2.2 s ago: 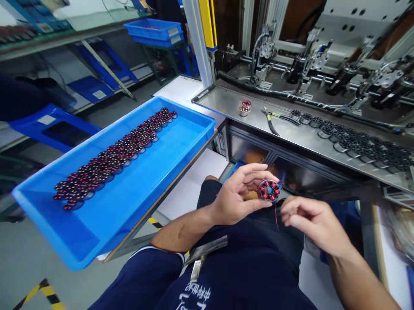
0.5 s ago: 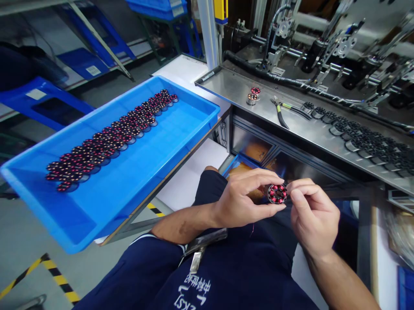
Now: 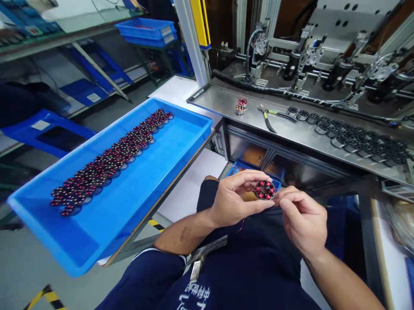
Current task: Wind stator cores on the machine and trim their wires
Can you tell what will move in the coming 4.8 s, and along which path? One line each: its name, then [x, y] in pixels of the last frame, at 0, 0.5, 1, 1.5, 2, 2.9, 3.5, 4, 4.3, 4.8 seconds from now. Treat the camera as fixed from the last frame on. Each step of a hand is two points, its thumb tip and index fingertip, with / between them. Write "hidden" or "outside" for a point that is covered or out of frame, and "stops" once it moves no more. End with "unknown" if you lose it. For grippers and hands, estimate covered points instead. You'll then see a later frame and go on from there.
stator core with red windings: [265, 190] [269, 199] [266, 201] [268, 204] [276, 203] [277, 195] [279, 206] [282, 206] [280, 205] [278, 203]
left hand: [276, 209]/[271, 181] [279, 218]/[278, 186] [276, 219]/[274, 190] [278, 228]/[279, 196] [286, 231]/[281, 189] [269, 205]/[279, 185] [275, 211]/[280, 204] [285, 229]/[281, 197] [283, 226]/[282, 196] [273, 230]/[275, 201]
right hand: [280, 201]/[281, 207] [288, 209]/[286, 212] [279, 211]/[278, 212] [277, 224]/[281, 206] [287, 213]/[289, 215] [289, 201]/[287, 204] [293, 211]/[291, 210] [288, 198]/[287, 214] [283, 197]/[284, 212] [290, 203]/[288, 208]

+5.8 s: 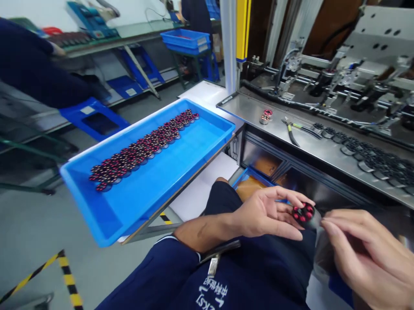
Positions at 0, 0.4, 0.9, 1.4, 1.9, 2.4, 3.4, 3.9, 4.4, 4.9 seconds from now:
stator core with red windings: [303, 213] [305, 232] [296, 226] [300, 222] [304, 211] [302, 194] [303, 210] [302, 211] [305, 216] [289, 214]
left hand: [301, 246]/[297, 206] [297, 233]/[309, 239] [293, 208]/[310, 235] [295, 199]/[312, 232] [310, 233]/[304, 197] [302, 214]/[300, 189] [310, 233]/[312, 200] [309, 234]/[316, 204] [300, 229]/[329, 207] [291, 224]/[307, 213]

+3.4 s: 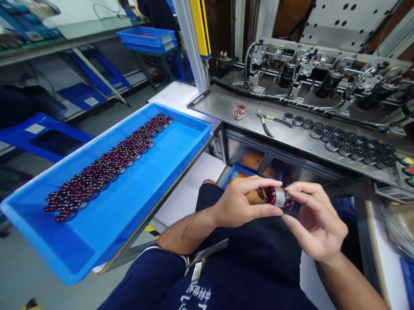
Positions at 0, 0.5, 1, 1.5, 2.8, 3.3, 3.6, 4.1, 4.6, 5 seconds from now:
stator core with red windings: [276, 196] [275, 197] [276, 202] [263, 202] [226, 176] [253, 181] [254, 184] [254, 185] [254, 190] [255, 192]
cutting pliers with green and black handles: [266, 120] [266, 120] [266, 120] [266, 120] hidden [276, 212] stops
left hand: [283, 217]/[284, 186] [282, 218]/[285, 189] [275, 215]/[292, 189] [266, 212]/[277, 198] [230, 189]/[232, 167] [261, 195]/[258, 172] [262, 198]/[259, 175] [261, 198]/[260, 176] [257, 197]/[259, 183] [258, 199]/[262, 186]
right hand: [280, 211]/[288, 194] [290, 205]/[292, 211] [290, 213]/[293, 219] [276, 225]/[281, 210] unknown

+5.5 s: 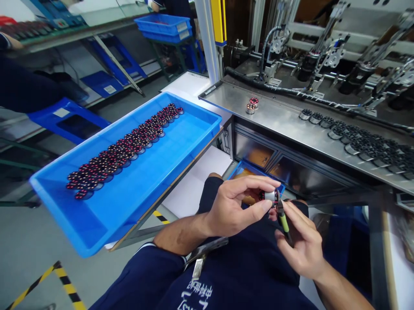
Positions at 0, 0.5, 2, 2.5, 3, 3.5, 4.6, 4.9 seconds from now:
stator core with red windings: [270, 198] [268, 192] [264, 188] [252, 179] [256, 185] [168, 146] hidden hidden
cutting pliers with green and black handles: [282, 217] [292, 213] [293, 212] [298, 213] [295, 212] [290, 117] [274, 112] [274, 113]
left hand: [274, 205]/[278, 194] [272, 209]/[273, 180] [264, 200]/[268, 179] [244, 188]/[253, 160] [248, 198]/[252, 163] [176, 153]/[169, 139] [213, 107]/[211, 100] [257, 100]/[255, 94]
right hand: [279, 228]/[279, 202] [289, 229]/[288, 201] [292, 237]/[288, 206] [299, 240]/[295, 211] [295, 236]/[289, 210] [288, 133]/[293, 118] [273, 119]/[278, 115] [273, 118]/[279, 112]

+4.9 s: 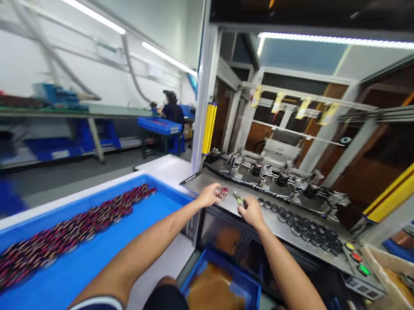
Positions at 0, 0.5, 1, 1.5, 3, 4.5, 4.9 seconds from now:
stator core with copper windings: [221, 195] [216, 197] [226, 249] [245, 292] [248, 284] [245, 294] [241, 293]
left hand: [227, 192]/[226, 187] [221, 201]/[216, 186] [231, 264]/[227, 238] outside/[241, 258] outside/[248, 267] [251, 304]/[252, 278] outside/[248, 276]
right hand: [240, 204]/[243, 200] [240, 203]/[243, 198] [249, 248]/[246, 243] outside outside [255, 291]/[258, 286] [257, 297]/[257, 289]

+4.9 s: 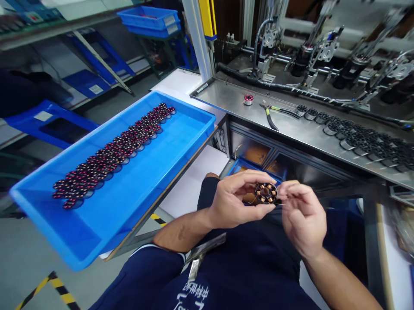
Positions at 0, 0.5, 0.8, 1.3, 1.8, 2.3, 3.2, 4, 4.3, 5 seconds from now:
stator core with copper windings: [266, 194] [268, 199] [269, 200] [270, 200] [279, 210] [283, 207] [282, 197] [285, 205] [287, 204] [282, 207]
left hand: [277, 211]/[276, 184] [278, 217]/[279, 190] [277, 217]/[282, 190] [278, 212]/[285, 189] [288, 234]/[292, 202] [295, 234]/[298, 195] [273, 202]/[281, 188] [279, 216]/[285, 200] [282, 223]/[283, 192] [282, 232]/[275, 185]
right hand: [285, 202]/[285, 194] [285, 205]/[284, 209] [286, 211]/[286, 209] [283, 215]/[285, 219] [286, 228]/[293, 213] [296, 215]/[298, 218] [295, 202]/[295, 206] [300, 214]/[299, 214] [301, 213]/[302, 216] [287, 198]/[285, 211]

